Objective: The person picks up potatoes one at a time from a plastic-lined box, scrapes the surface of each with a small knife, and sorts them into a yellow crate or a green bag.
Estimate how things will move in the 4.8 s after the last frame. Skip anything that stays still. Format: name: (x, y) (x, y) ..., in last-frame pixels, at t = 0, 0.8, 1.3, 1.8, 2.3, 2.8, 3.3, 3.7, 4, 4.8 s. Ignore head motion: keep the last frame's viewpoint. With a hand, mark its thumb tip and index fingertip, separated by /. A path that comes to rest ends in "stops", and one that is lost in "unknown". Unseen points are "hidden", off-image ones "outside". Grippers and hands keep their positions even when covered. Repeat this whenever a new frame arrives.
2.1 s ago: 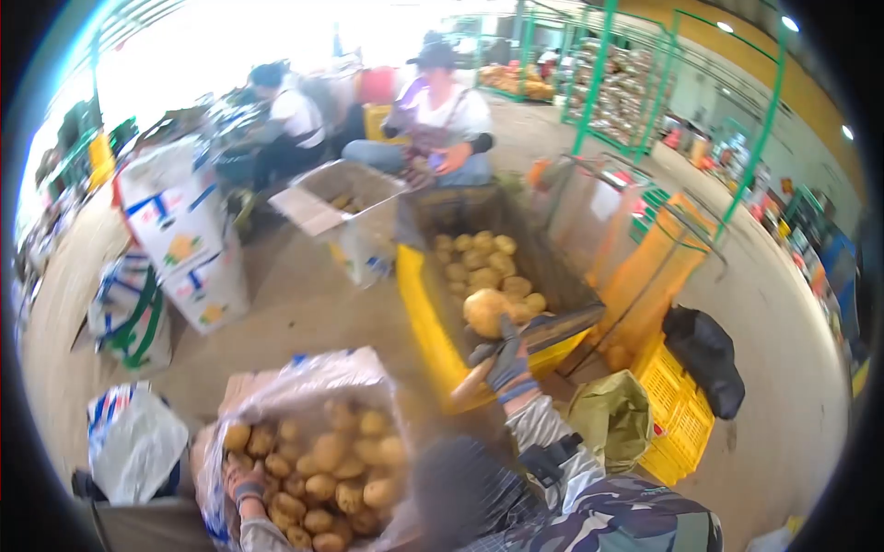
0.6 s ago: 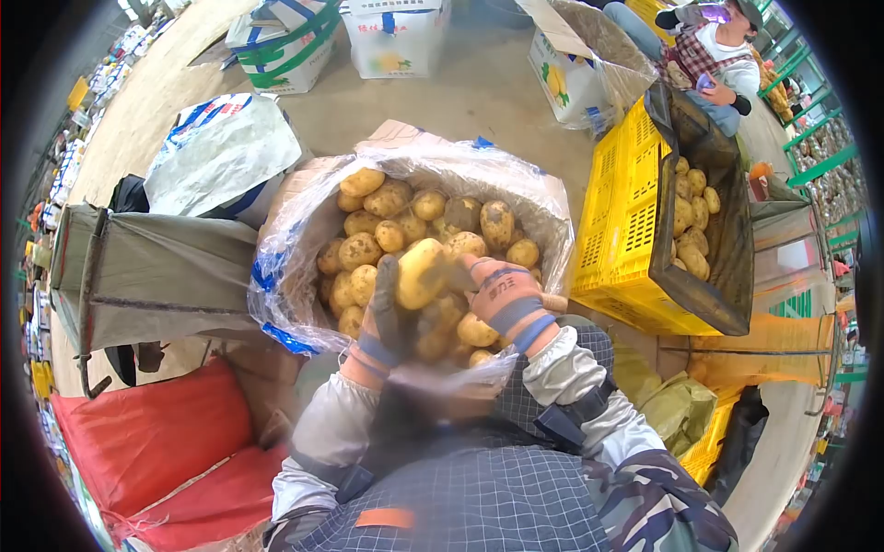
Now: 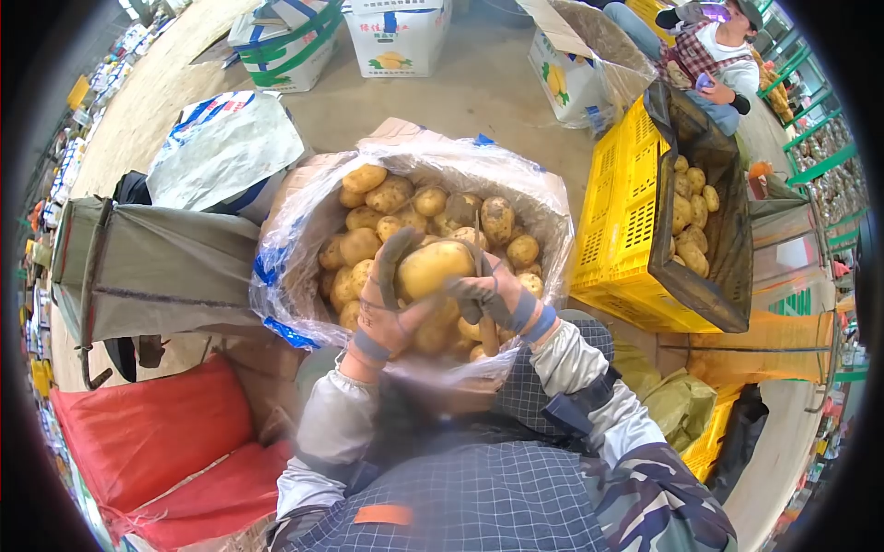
small wooden-handled knife: (485, 306) (647, 303) (528, 273) (534, 296) (494, 271) (668, 287) (539, 321) (535, 310) (537, 307) (461, 262)
oval yellow potato: (365, 178) (367, 173) (373, 214) (434, 276) (450, 259) (704, 248) hidden hidden hidden hidden
large dirt-patched potato: (389, 195) (389, 195) (389, 195) (389, 195) (389, 195) (389, 195) (389, 195) (398, 190) (391, 192) (416, 273)
left hand: (435, 290)/(409, 232) (379, 184)/(342, 167) (336, 203)/(380, 210) (410, 265)/(429, 258) (453, 292)/(427, 233) (383, 228)/(360, 207) (402, 199)/(374, 174) (414, 181)/(381, 171) (396, 188)/(389, 172) (424, 303)/(406, 245)
right hand: (457, 280)/(441, 261) (694, 255)/(679, 242) (505, 240)/(492, 225) (471, 288)/(471, 261) (467, 283)/(453, 242) (714, 255)/(691, 236) (540, 264)/(517, 257) (522, 258)/(503, 259) (516, 259)/(498, 256) (458, 279)/(461, 244)

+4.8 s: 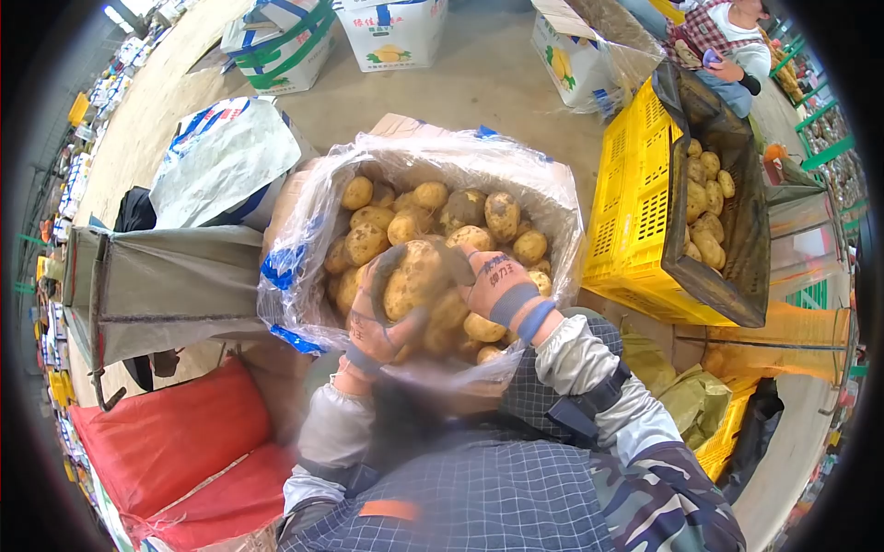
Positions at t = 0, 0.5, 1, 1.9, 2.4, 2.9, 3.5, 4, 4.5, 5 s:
small wooden-handled knife: (463, 265) (516, 295) (519, 289) (518, 293) (515, 293) (511, 294) (509, 298) (478, 251) (469, 262) (524, 284)
left hand: (421, 314)/(400, 254) (425, 310)/(402, 252) (399, 286)/(399, 247) (380, 270)/(421, 265) (387, 271)/(423, 262) (385, 264)/(422, 259) (395, 271)/(416, 258) (408, 282)/(404, 250) (427, 307)/(402, 239) (432, 303)/(399, 245)
right hand: (460, 283)/(462, 246) (459, 299)/(455, 257) (458, 288)/(461, 247) (455, 290)/(459, 254) (457, 288)/(461, 248) (466, 287)/(465, 253) (452, 291)/(460, 256) (455, 264)/(462, 236) (463, 278)/(465, 249) (472, 283)/(471, 259)

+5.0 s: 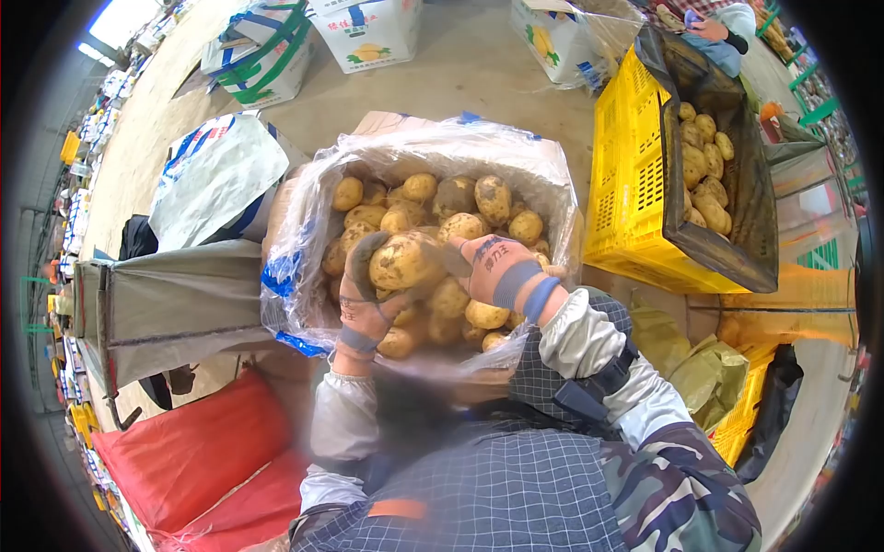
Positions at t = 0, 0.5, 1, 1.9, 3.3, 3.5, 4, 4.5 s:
small wooden-handled knife: (518, 266) (467, 246) (461, 254) (462, 251) (738, 341) (754, 435) (678, 429) hidden
large dirt-patched potato: (407, 262) (395, 259) (386, 248) (394, 255) (780, 260) (782, 377) hidden hidden
left hand: (423, 295)/(384, 240) (416, 294)/(364, 226) (406, 302)/(372, 239) (407, 295)/(384, 230) (438, 313)/(425, 277) (465, 322)/(448, 271) (445, 334)/(433, 283) (435, 351)/(439, 286)
right hand: (464, 271)/(462, 246) (439, 270)/(423, 228) (435, 262)/(415, 213) (444, 270)/(447, 234) (791, 290)/(767, 274) (781, 392)/(776, 384) (691, 396)/(690, 393) (583, 316)/(588, 268)

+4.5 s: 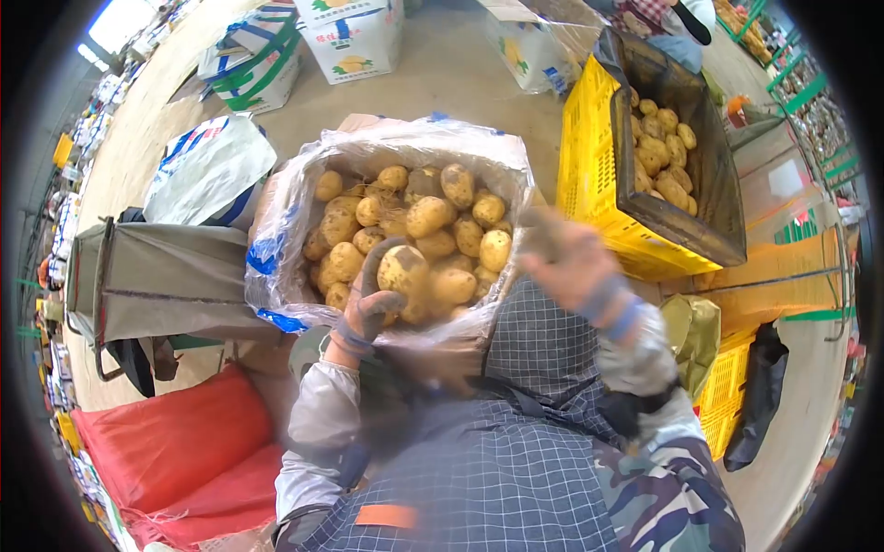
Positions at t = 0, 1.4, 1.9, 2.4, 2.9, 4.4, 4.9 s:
small wooden-handled knife: hidden (465, 238) (467, 238) (468, 242) (468, 239) (414, 250) (487, 245)
speckled oval potato: (402, 272) (375, 255) (377, 254) (376, 262) (374, 259) (362, 249) (473, 149)
left hand: (397, 297)/(402, 244) (365, 283)/(367, 236) (367, 282)/(369, 234) (367, 286)/(373, 238) (366, 284)/(373, 235) (382, 270)/(351, 215) (358, 250)/(357, 232)
right hand: (530, 259)/(532, 217) (434, 253)/(408, 230) (440, 249)/(419, 236) (441, 257)/(414, 241) (440, 248)/(419, 236) (391, 240)/(377, 223) (500, 135)/(470, 145)

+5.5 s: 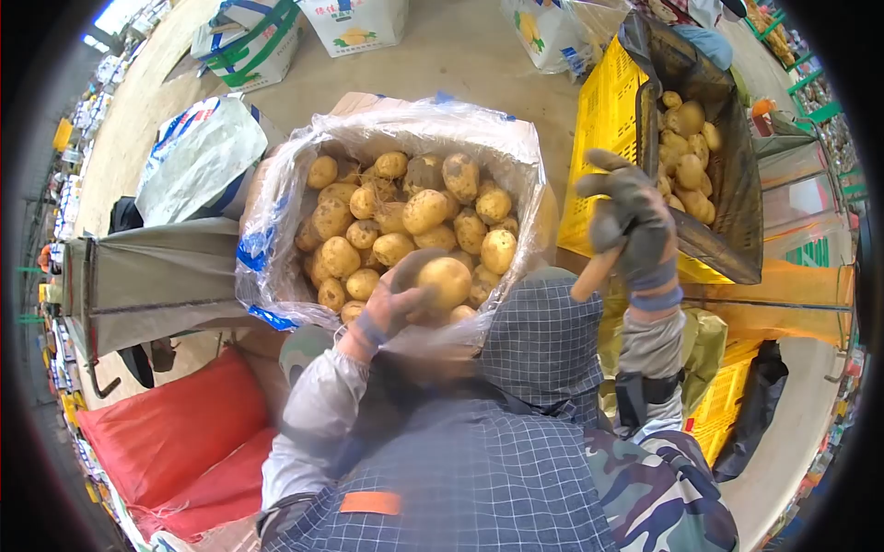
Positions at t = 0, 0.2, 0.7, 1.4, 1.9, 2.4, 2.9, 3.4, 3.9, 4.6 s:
small wooden-handled knife: (602, 265) (521, 261) (414, 263) (518, 274) (544, 249) (412, 239) (409, 228) (457, 255) (490, 249) (548, 240)
smooth yellow potato: (443, 283) (406, 282) (378, 278) (492, 175) hidden hidden hidden hidden hidden hidden
oblong yellow potato: (425, 211) (425, 211) (425, 211) (425, 211) (408, 212) (361, 267) (346, 243) (359, 247) (356, 221) (705, 198)
left hand: (435, 289)/(442, 257) (401, 292)/(406, 248) (343, 269)/(380, 262) (398, 233)/(384, 194) (407, 224)/(413, 193) (346, 283)/(375, 231) (323, 237)/(364, 218) (364, 251)/(368, 234) (335, 232)/(366, 214) (377, 199)/(364, 178)
right hand: (633, 180)/(599, 165) (482, 228)/(466, 208) (408, 279)/(411, 242) (528, 185)/(500, 186) (528, 180)/(510, 172) (406, 263)/(408, 237) (409, 256)/(413, 215) (419, 265)/(413, 231) (387, 244)/(396, 210) (594, 154)/(570, 147)

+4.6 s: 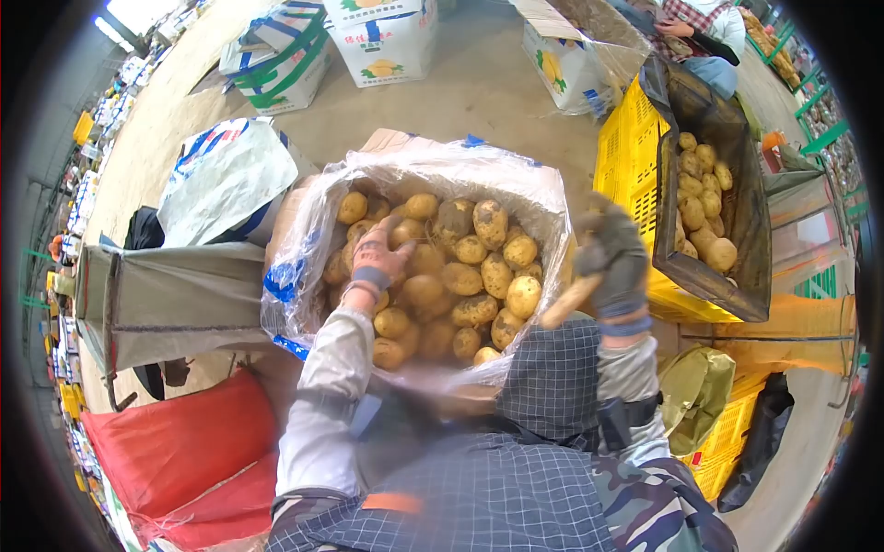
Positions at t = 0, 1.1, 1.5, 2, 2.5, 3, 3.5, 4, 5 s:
small wooden-handled knife: (577, 294) (484, 253) (475, 285) (644, 262) (531, 295) (521, 283) (442, 282) (504, 283) (513, 283)
plump yellow potato: hidden (415, 236) (429, 273) (706, 206) hidden hidden hidden hidden hidden
small round potato: hidden hidden hidden (450, 247) (348, 261) (351, 277) (357, 303) (86, 259) (162, 187)
left hand: (410, 242)/(397, 220) (389, 214)/(422, 226) (410, 269)/(425, 258) (438, 259)/(434, 230) (361, 252)/(369, 238) (394, 282)/(398, 259) (337, 326)/(372, 278) (102, 280)/(73, 257) (133, 377)/(115, 364)
right hand: (623, 214)/(601, 206) (452, 262)/(454, 234) (448, 291)/(436, 252) (702, 210)/(674, 194) (539, 225)/(517, 219) (505, 242)/(495, 237) (429, 305)/(435, 277) (480, 251)/(478, 242) (504, 229)/(503, 221)

